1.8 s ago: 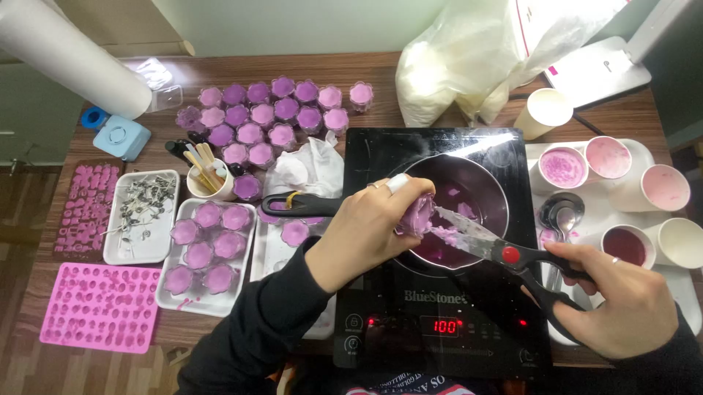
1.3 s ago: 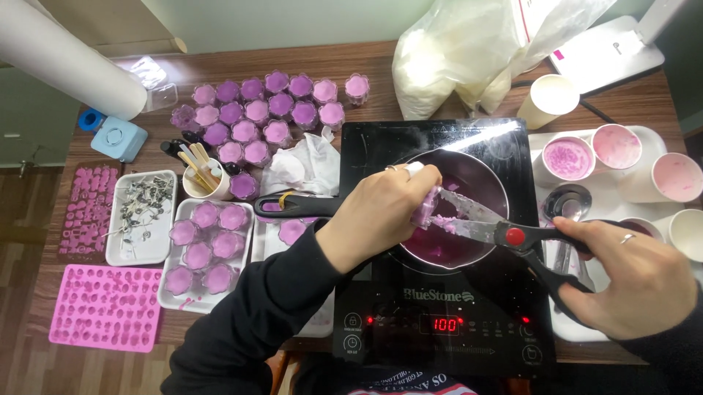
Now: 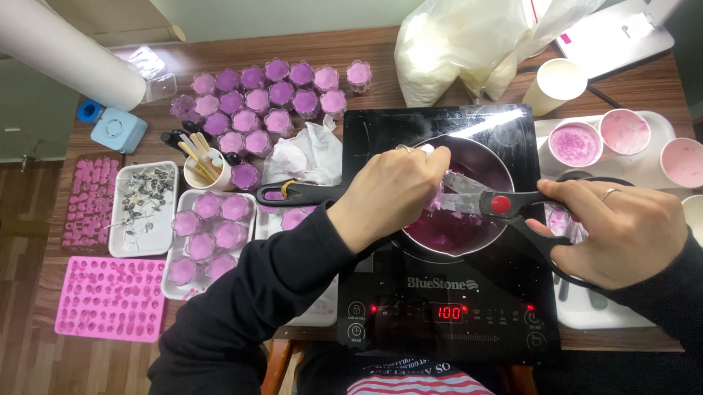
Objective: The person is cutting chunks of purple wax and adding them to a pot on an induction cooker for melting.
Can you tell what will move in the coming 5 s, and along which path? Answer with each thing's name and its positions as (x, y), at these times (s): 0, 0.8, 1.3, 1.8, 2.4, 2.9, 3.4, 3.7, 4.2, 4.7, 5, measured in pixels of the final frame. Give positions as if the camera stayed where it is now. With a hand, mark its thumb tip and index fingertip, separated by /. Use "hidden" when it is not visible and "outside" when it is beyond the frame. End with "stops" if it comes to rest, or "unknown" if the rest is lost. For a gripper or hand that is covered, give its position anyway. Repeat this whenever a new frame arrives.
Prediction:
black-handled scissors with red pivot: (501, 204) (491, 202) (499, 195) (538, 201) (558, 201) (535, 216) (521, 217) (518, 218) (508, 208) (501, 202) (504, 201)
small scalloped clear cup with purple wax: (435, 195) (434, 191) (449, 182) (444, 173) (435, 158) (435, 194) (432, 200) (436, 203) (434, 190) (433, 185) (437, 182)
left hand: (427, 174)/(422, 173) (424, 165)/(422, 166) (449, 157)/(438, 158) (457, 145)/(447, 134) (442, 187)/(435, 126) (434, 209)/(444, 164) (430, 190)/(441, 175) (421, 184)/(435, 177) (414, 169)/(420, 170) (415, 165)/(421, 163) (418, 165)/(425, 161)
right hand: (536, 225)/(552, 189) (542, 224)/(543, 197) (532, 218)/(554, 197) (580, 228)/(601, 205) (601, 246)/(607, 205) (580, 256)/(584, 207) (548, 254)/(558, 209) (545, 255)/(556, 214) (549, 241)/(561, 204) (552, 233)/(558, 194) (559, 233)/(561, 194)

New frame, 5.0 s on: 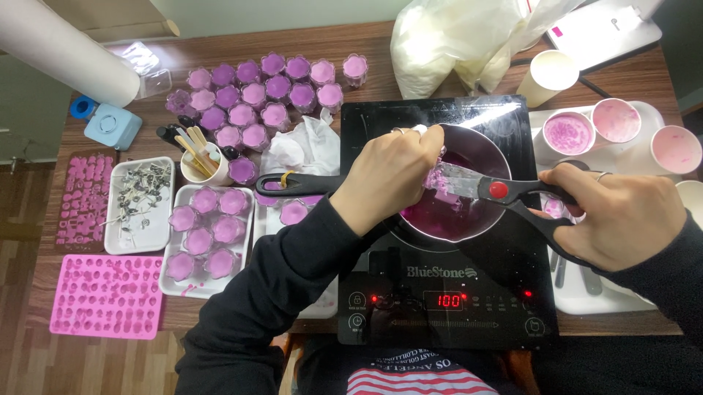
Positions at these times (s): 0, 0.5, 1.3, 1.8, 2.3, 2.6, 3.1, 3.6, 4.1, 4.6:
black-handled scissors with red pivot: (499, 190) (495, 194) (513, 188) (550, 186) (521, 187) (525, 185) (515, 198) (514, 196) (506, 176) (524, 192)
small scalloped clear cup with purple wax: (433, 171) (435, 172) (435, 158) (434, 149) (430, 170) (433, 170) (433, 180) (443, 184) (446, 164) (433, 154)
left hand: (414, 155)/(421, 150) (413, 153)/(421, 149) (444, 133)/(436, 141) (409, 155)/(427, 119) (413, 158)/(433, 139) (419, 152)/(433, 139) (418, 162)/(429, 152) (428, 160)/(434, 162) (434, 134)/(429, 140) (434, 126)/(425, 125)
right hand: (553, 220)/(555, 182) (542, 220)/(550, 190) (565, 213)/(574, 185) (600, 225)/(605, 182) (548, 223)/(570, 179) (547, 233)/(565, 192) (536, 245)/(556, 212) (533, 238)/(559, 199) (526, 219)/(555, 173) (552, 233)/(578, 196)

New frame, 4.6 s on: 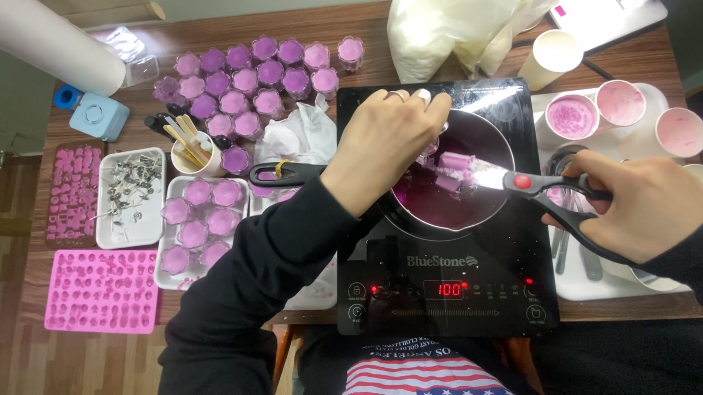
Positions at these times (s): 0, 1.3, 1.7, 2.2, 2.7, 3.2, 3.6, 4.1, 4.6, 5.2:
black-handled scissors with red pivot: (523, 182) (550, 168) (506, 184) (496, 186) (503, 175) (507, 174) (499, 161) (494, 166) (491, 167) (502, 168)
small scalloped clear cup with purple wax: (429, 146) (420, 148) (438, 159) (432, 153) (430, 137) (417, 138) (427, 141) (421, 148) (422, 137) (423, 146)
left hand: (429, 117)/(421, 115) (416, 142)/(423, 116) (412, 144)/(432, 129) (427, 148)/(428, 128) (448, 142)/(425, 126) (432, 133)/(425, 110) (416, 137)/(426, 115) (427, 147)/(427, 126) (428, 143)/(429, 118) (425, 153)/(424, 129)
right hand: (551, 224)/(579, 186) (584, 220)/(601, 183) (549, 221)/(571, 188) (519, 225)/(552, 191) (547, 217)/(568, 182) (577, 217)/(579, 173) (556, 199)/(579, 164) (551, 191)/(576, 177) (558, 196)/(562, 170) (562, 206)/(577, 159)

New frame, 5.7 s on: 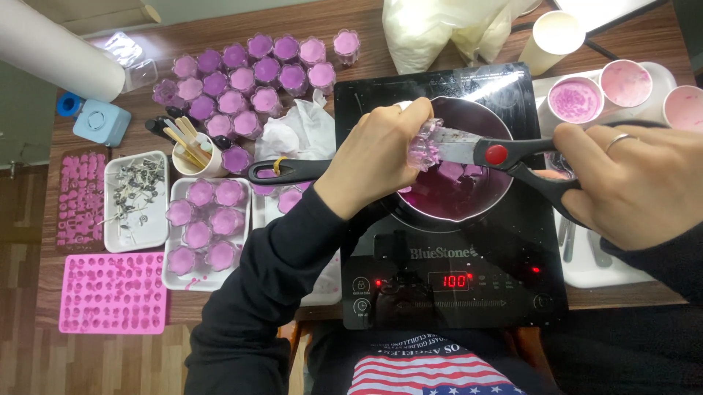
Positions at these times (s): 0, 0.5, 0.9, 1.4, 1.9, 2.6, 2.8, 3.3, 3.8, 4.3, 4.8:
black-handled scissors with red pivot: (497, 155) (507, 157) (506, 151) (519, 154) (500, 162) (537, 164) (543, 174) (494, 159) (496, 153) (489, 158) (484, 155)
small scalloped clear cup with purple wax: (423, 145) (420, 139) (439, 143) (441, 139) (444, 146) (414, 127) (399, 139) (418, 144) stops
left hand: (422, 143)/(421, 122) (392, 122)/(401, 119) (431, 107)/(428, 111) (431, 96)/(421, 105) (437, 108)/(432, 111) (415, 154)/(410, 102) (400, 160)/(409, 110) (393, 140)/(424, 109) (419, 158)/(428, 98) (399, 140)/(419, 111) (406, 139)/(422, 115)
right hand: (552, 174)/(575, 154) (566, 182)/(573, 150) (559, 183)/(569, 155) (555, 186)/(576, 153) (555, 188)/(564, 160) (592, 206)/(599, 163) (595, 217)/(604, 170) (556, 191)/(579, 172) (557, 173)/(580, 168) (574, 170)/(573, 146) (547, 163)/(564, 144)

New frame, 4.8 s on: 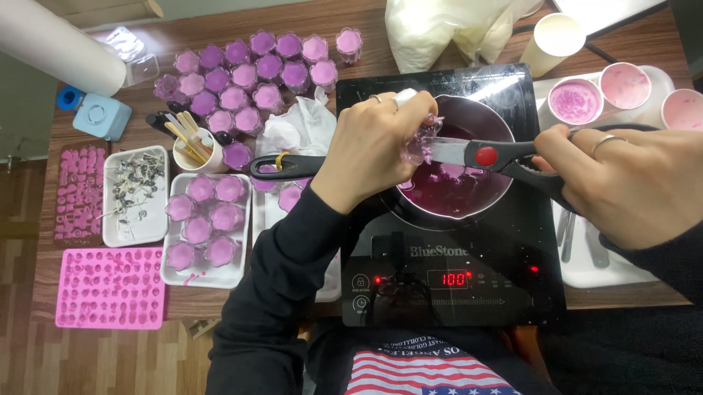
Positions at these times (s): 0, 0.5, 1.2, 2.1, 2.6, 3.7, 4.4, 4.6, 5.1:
black-handled scissors with red pivot: (485, 156) (485, 155) (513, 151) (502, 155) (504, 160) (512, 159) (500, 174) (504, 165) (528, 150)
small scalloped clear cup with purple wax: (421, 139) (419, 136) (423, 134) (430, 143) (436, 144) (453, 151) (451, 154) (450, 154) (435, 144)
left hand: (408, 139)/(424, 115) (410, 139)/(425, 111) (404, 132)/(424, 96) (410, 116)/(417, 116) (422, 106)/(421, 114) (438, 169)/(450, 127) (436, 149)/(446, 129) (434, 162)/(443, 135) (430, 167)/(439, 111)
right hand: (547, 165)/(565, 147) (545, 172)/(572, 165) (566, 174)/(598, 163) (560, 179)/(580, 172) (553, 186)/(583, 179) (540, 206)/(580, 182) (532, 222)/(577, 215) (532, 214)/(578, 202) (570, 196)/(598, 169)

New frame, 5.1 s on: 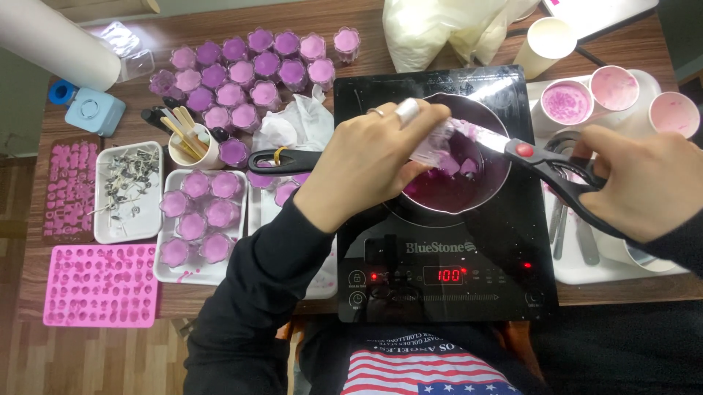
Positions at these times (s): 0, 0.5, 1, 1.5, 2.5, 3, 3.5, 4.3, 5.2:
black-handled scissors with red pivot: (524, 150) (533, 177) (475, 176) (475, 169) (479, 162) (506, 172) (486, 167) (502, 175) (515, 167)
small scalloped clear cup with purple wax: (434, 143) (415, 144) (418, 153) (414, 147) (419, 134) (415, 125) (441, 140) (442, 139) (421, 136)
left hand: (429, 166)/(439, 110) (415, 164)/(427, 102) (404, 145)/(424, 121) (402, 128)/(423, 111) (416, 137)/(425, 99) (397, 138)/(417, 94) (433, 130)/(451, 111) (433, 121)/(450, 107) (434, 159)/(415, 91)
right hand: (564, 196)/(591, 170) (591, 230)/(594, 192) (530, 209)/(552, 199) (520, 195)/(555, 198) (524, 203)/(557, 193) (568, 214)/(576, 184) (549, 211)/(557, 184) (557, 216)/(570, 187) (583, 187)/(587, 159)

